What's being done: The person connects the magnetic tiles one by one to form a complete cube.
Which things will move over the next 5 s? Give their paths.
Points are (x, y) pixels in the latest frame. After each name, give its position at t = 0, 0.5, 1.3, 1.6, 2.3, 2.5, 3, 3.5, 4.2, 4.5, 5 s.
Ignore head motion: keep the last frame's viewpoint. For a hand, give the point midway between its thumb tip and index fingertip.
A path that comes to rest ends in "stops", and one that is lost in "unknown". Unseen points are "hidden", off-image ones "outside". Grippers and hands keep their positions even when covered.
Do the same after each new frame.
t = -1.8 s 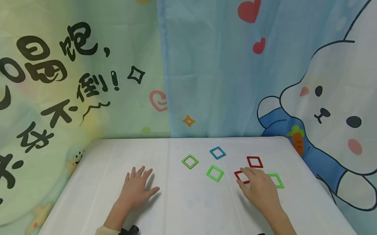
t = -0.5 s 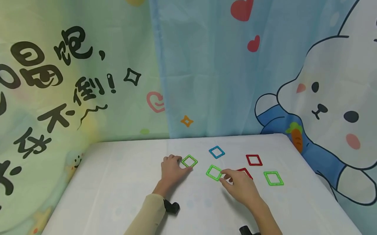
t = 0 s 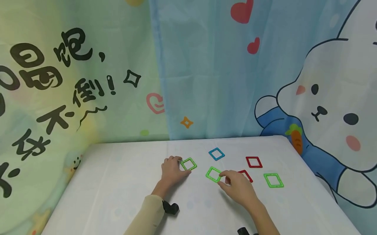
green square magnetic tile: (188, 164) (188, 169) (183, 183) stops
green square magnetic tile: (214, 174) (214, 174) (215, 174) (214, 174) (213, 173) (212, 173) (199, 172) (187, 173) (183, 175) stops
left hand: (198, 162) (196, 166) (192, 178) stops
right hand: (229, 175) (228, 171) (229, 172) (228, 171) (227, 169) (226, 167) (214, 164) (202, 166) (198, 169) stops

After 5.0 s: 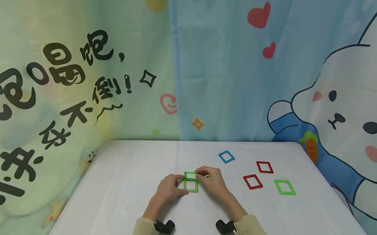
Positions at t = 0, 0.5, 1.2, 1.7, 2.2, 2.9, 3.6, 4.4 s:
green square magnetic tile: (191, 185) (191, 185) (191, 186) (193, 188) (196, 188) (197, 188) stops
left hand: (199, 180) (199, 180) (200, 175) (200, 177) (201, 181) (203, 185) (205, 187) (206, 188)
right hand: (207, 170) (206, 171) (207, 171) (208, 172) (207, 171) (206, 170) (207, 170) (263, 174)

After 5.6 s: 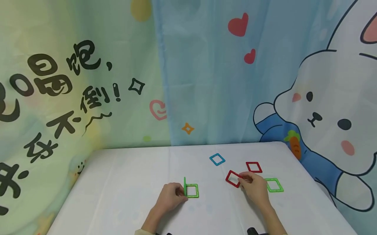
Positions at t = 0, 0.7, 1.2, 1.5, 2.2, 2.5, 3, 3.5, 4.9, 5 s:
green square magnetic tile: (185, 187) (185, 187) (185, 186) (185, 187) (185, 186) (185, 187) (185, 187) (185, 188) (193, 197) (194, 196)
red square magnetic tile: (234, 179) (207, 177) (195, 179) (194, 180) (193, 180) (192, 180) (192, 179) (190, 181) (185, 188) (185, 188)
left hand: (199, 190) (198, 191) (198, 191) (198, 191) (198, 190) (194, 184) (196, 174) (197, 177) (200, 191) (201, 192)
right hand: (248, 172) (221, 171) (210, 173) (208, 173) (207, 173) (207, 173) (207, 173) (205, 173) (270, 172) (277, 175)

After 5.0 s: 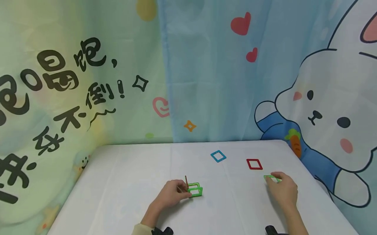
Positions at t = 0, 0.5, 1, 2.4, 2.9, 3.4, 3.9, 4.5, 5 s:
green square magnetic tile: (273, 181) (274, 182) (261, 179) (196, 175) (194, 177) stops
left hand: (202, 188) (202, 188) (202, 186) (201, 185) (201, 185) (201, 185) (201, 185) (195, 177) (199, 173)
right hand: (277, 172) (283, 181) (274, 173) (210, 169) (209, 171) (208, 170) (207, 171) (208, 170) (211, 170)

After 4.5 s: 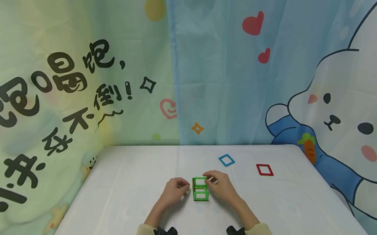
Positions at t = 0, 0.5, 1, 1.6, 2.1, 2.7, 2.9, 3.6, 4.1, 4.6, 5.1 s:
red square magnetic tile: (194, 187) (194, 187) (193, 190) (193, 194) (195, 196) stops
green square magnetic tile: (200, 182) (200, 182) (197, 182) (194, 185) stops
red square magnetic tile: (265, 170) (265, 170) (265, 170) (265, 170) (265, 171) (264, 170) (265, 170) (263, 169) (262, 168) (253, 169) (235, 171)
right hand: (215, 174) (219, 175) (229, 177) (263, 168) (278, 169) (277, 171) (276, 171) (274, 169) (273, 167) (265, 162) (248, 164)

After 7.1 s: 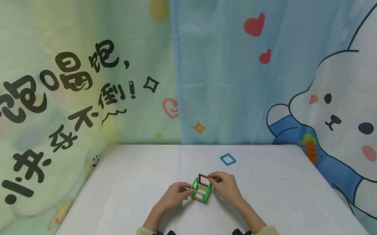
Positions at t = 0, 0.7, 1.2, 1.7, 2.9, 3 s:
right hand: (219, 174) (218, 175) (218, 176) (214, 183) (217, 178) (217, 178)

